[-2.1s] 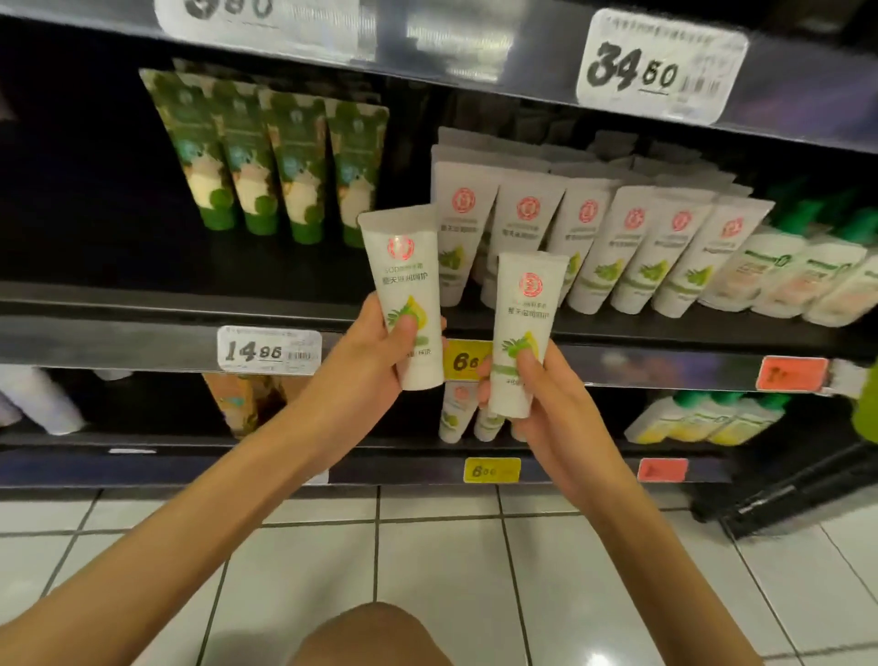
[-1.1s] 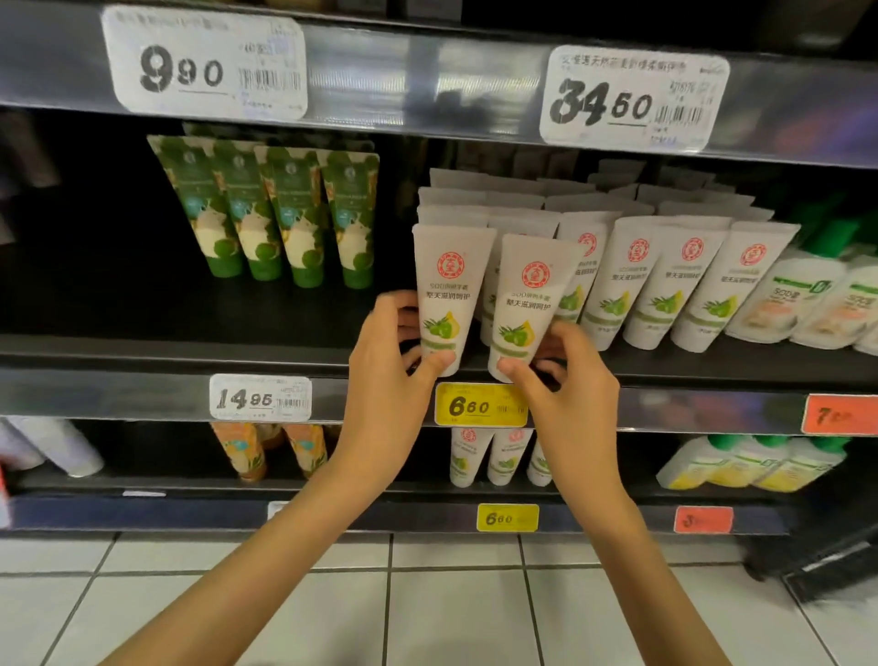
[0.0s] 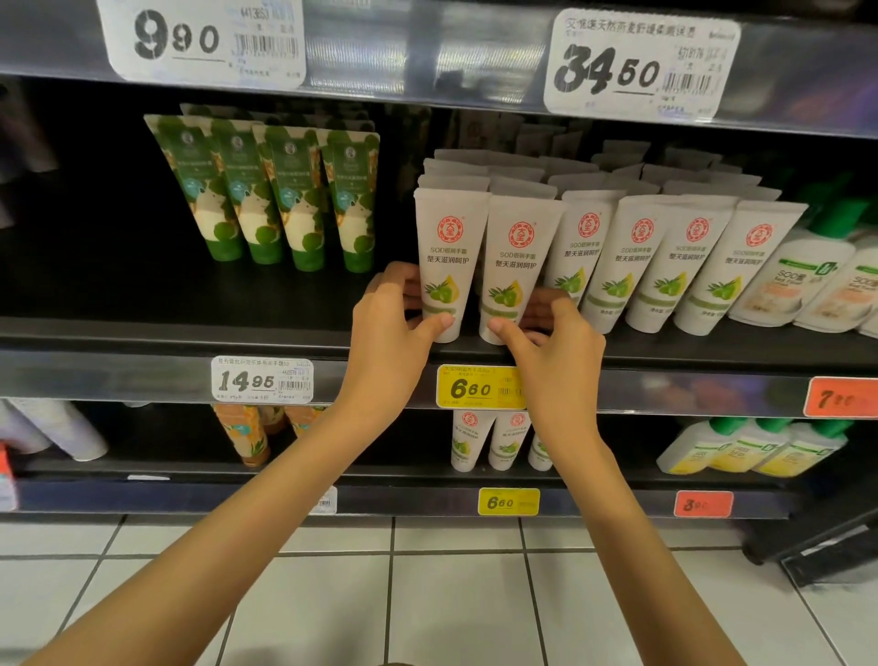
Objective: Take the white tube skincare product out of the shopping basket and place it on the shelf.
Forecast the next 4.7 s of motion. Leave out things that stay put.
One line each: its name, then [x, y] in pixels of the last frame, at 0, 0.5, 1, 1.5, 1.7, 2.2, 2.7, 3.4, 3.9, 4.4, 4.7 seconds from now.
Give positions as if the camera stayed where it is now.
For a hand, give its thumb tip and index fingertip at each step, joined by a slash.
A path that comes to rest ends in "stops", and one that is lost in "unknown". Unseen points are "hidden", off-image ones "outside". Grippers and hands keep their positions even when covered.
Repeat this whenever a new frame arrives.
left hand: [447, 306]/[427, 269] [445, 304]/[425, 266] [446, 305]/[426, 264] [434, 308]/[413, 270] [354, 348]/[351, 308] outside outside outside outside outside outside
right hand: [495, 311]/[519, 290] [493, 306]/[518, 283] [494, 308]/[519, 282] [506, 323]/[534, 296] [434, 350]/[433, 328] outside outside outside outside outside outside

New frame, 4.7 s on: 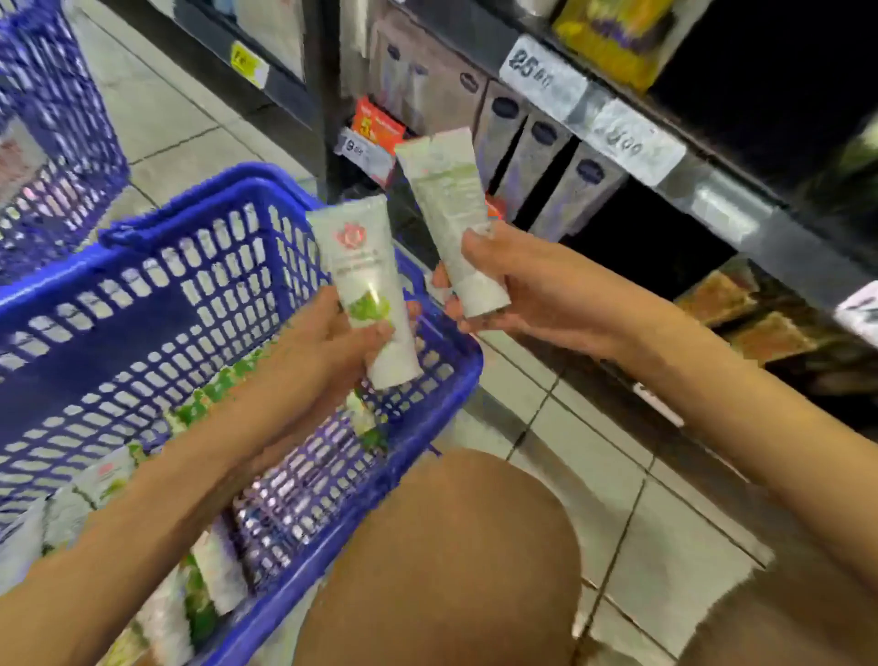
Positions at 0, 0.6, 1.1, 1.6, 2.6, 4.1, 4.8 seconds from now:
white hand cream tube with red logo: [365, 288] outside outside outside outside outside outside
white hand cream tube with red logo: [456, 220] outside outside outside outside outside outside
left hand: [389, 329]/[400, 285] outside outside outside outside outside outside
right hand: [459, 237]/[435, 238] outside outside outside outside outside outside

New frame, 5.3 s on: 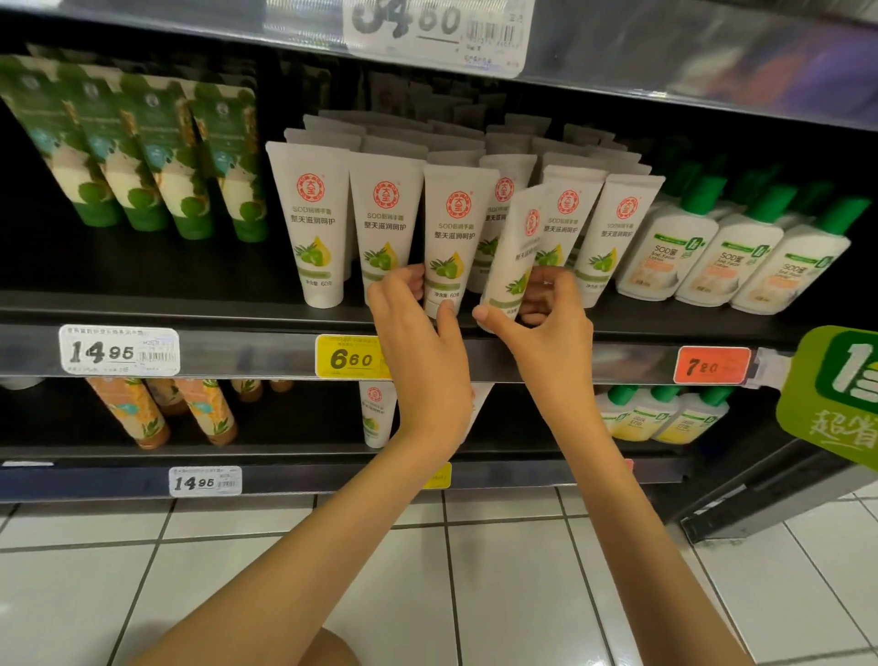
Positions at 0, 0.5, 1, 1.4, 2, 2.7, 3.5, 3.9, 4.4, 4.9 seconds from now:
white hand cream tube with red logo: [453, 238] [454, 238] [450, 236] [404, 239] hidden hidden hidden hidden hidden hidden
white hand cream tube with red logo: [520, 253] [509, 248] [503, 244] [450, 244] hidden hidden hidden hidden hidden hidden
left hand: [446, 295]/[423, 266] [442, 303]/[424, 269] [438, 305]/[425, 271] [277, 361]/[287, 311] unknown
right hand: [476, 303]/[518, 270] [473, 303]/[507, 275] [480, 304]/[506, 269] [293, 332]/[300, 311] outside outside outside outside outside outside

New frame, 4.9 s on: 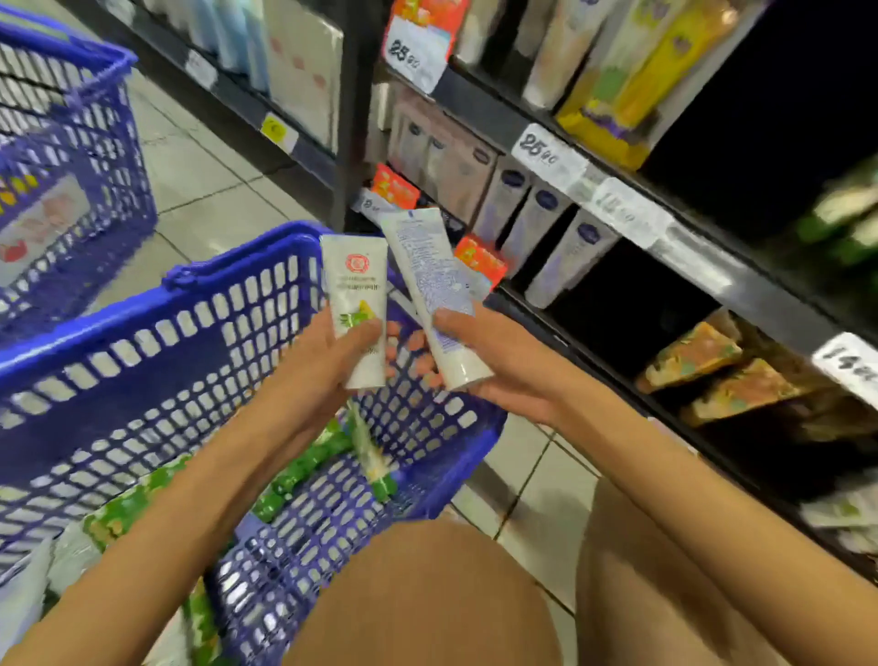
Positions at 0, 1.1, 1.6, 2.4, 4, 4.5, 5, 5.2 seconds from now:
white and lavender Vaseline tube: [435, 295] [623, 349] [611, 307] [605, 285] [644, 295] stops
white hand cream tube with red logo: [358, 309] [511, 295] [506, 280] [498, 281] [720, 344] outside outside outside
left hand: [376, 322]/[389, 310] [527, 308]/[535, 290] [526, 293]/[525, 277] [515, 277]/[522, 270] unknown
right hand: [427, 316]/[415, 314] [605, 378]/[587, 355] [581, 335]/[593, 317] [564, 320]/[589, 299] [691, 379]/[697, 351] outside outside outside

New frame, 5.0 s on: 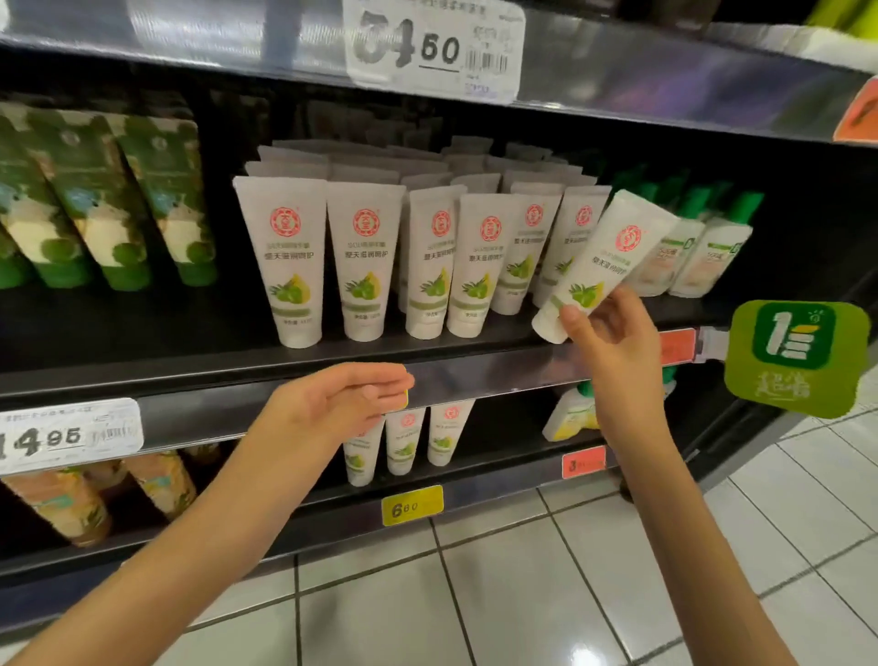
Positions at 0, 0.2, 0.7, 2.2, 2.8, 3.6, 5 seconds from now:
white hand cream tube with red logo: [601, 266] [546, 273] [533, 265] stops
left hand: [378, 391]/[413, 373] [362, 393]/[393, 374] [342, 398]/[374, 378] [141, 528]/[185, 485] unknown
right hand: [561, 305]/[575, 281] [523, 314]/[531, 282] [508, 315]/[528, 279] [509, 319]/[527, 298] unknown

